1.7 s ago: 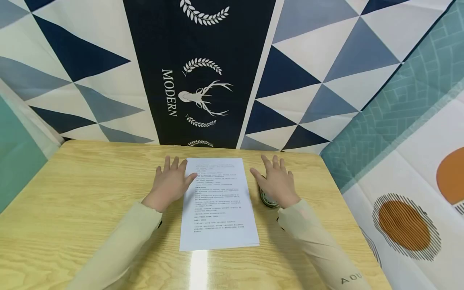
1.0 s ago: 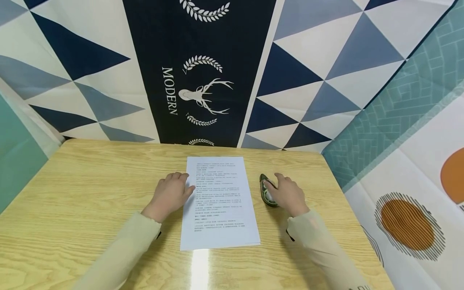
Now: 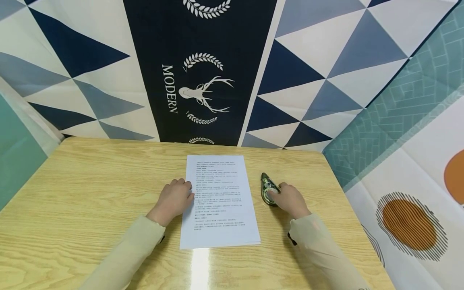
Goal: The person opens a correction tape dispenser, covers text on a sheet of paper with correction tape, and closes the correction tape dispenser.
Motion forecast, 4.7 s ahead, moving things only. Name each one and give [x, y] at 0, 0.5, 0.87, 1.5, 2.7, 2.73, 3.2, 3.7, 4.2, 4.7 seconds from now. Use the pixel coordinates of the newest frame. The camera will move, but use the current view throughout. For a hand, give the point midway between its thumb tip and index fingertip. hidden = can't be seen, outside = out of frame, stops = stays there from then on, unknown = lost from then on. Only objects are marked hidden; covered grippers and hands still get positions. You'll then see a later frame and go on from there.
green and black correction tape dispenser: [269, 190] [269, 189] [269, 189] [268, 188] [265, 186] [264, 186] [263, 184] [259, 184] [251, 188] [246, 192]
small dark dispenser cap: [264, 176] [265, 175] [265, 176] [262, 175] [253, 174] [253, 174] [251, 172] [245, 175] [234, 186] [228, 191]
right hand: [282, 190] [281, 192] [282, 193] [281, 191] [276, 184] [276, 184] [276, 182] [271, 182] [262, 187] [256, 190]

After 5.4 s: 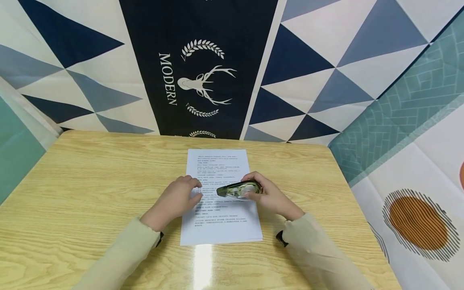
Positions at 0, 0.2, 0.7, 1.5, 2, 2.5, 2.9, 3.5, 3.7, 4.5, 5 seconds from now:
green and black correction tape dispenser: [241, 190] [238, 191] [231, 194] [224, 198] [225, 202] [226, 203] stops
small dark dispenser cap: [221, 192] [218, 194] [210, 198] [202, 203] [202, 204] [203, 206] stops
left hand: [208, 191] [210, 192] [211, 194] [218, 203] [219, 206] [218, 208] [216, 211] stops
right hand: [250, 188] [248, 189] [240, 192] [233, 197] [234, 201] [235, 203] stops

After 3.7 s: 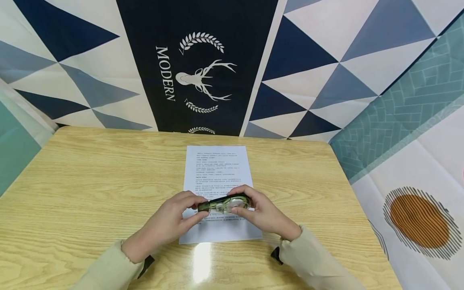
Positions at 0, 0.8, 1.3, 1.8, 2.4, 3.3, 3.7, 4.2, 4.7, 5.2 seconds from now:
green and black correction tape dispenser: [227, 204] [225, 205] [224, 204] [225, 204] [232, 203] [237, 202] [238, 201] [239, 202] stops
small dark dispenser cap: [203, 207] [201, 208] [199, 207] [199, 207] [189, 205] [162, 199] [155, 199] stops
left hand: [216, 210] [214, 211] [213, 211] [212, 210] [201, 208] [173, 202] [166, 202] [164, 203] stops
right hand: [236, 203] [234, 203] [233, 203] [234, 202] [240, 201] [245, 201] [246, 200] [247, 200] stops

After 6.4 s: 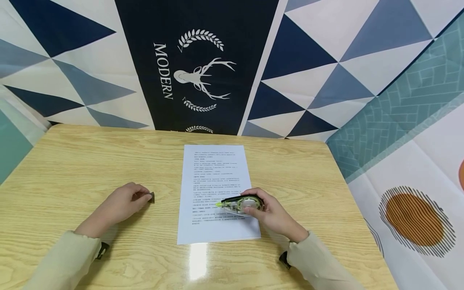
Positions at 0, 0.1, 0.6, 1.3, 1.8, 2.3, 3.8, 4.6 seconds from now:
green and black correction tape dispenser: [242, 204] [242, 204] [243, 202] [244, 201] [242, 200] [240, 200] [235, 195] [233, 184]
left hand: [157, 197] [156, 195] [159, 191] [182, 198] [191, 204] [195, 206] [198, 200] [197, 201]
right hand: [250, 202] [250, 201] [252, 201] [254, 199] [251, 199] [248, 199] [244, 194] [241, 183]

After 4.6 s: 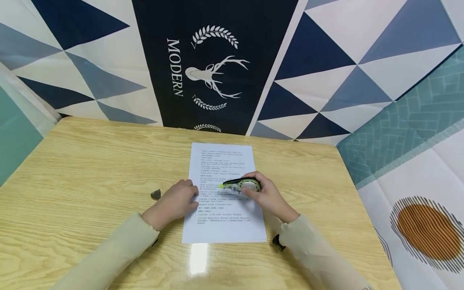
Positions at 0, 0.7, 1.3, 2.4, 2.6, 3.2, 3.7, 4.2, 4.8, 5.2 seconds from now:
green and black correction tape dispenser: [241, 185] [236, 167] [225, 152] [216, 150] stops
right hand: [249, 185] [244, 165] [232, 151] [223, 148] stops

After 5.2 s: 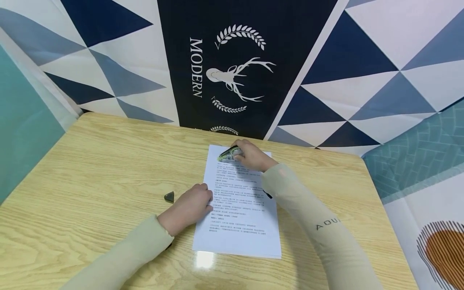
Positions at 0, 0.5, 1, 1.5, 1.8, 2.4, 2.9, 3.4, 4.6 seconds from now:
left hand: [218, 206] [218, 185] [221, 170] stops

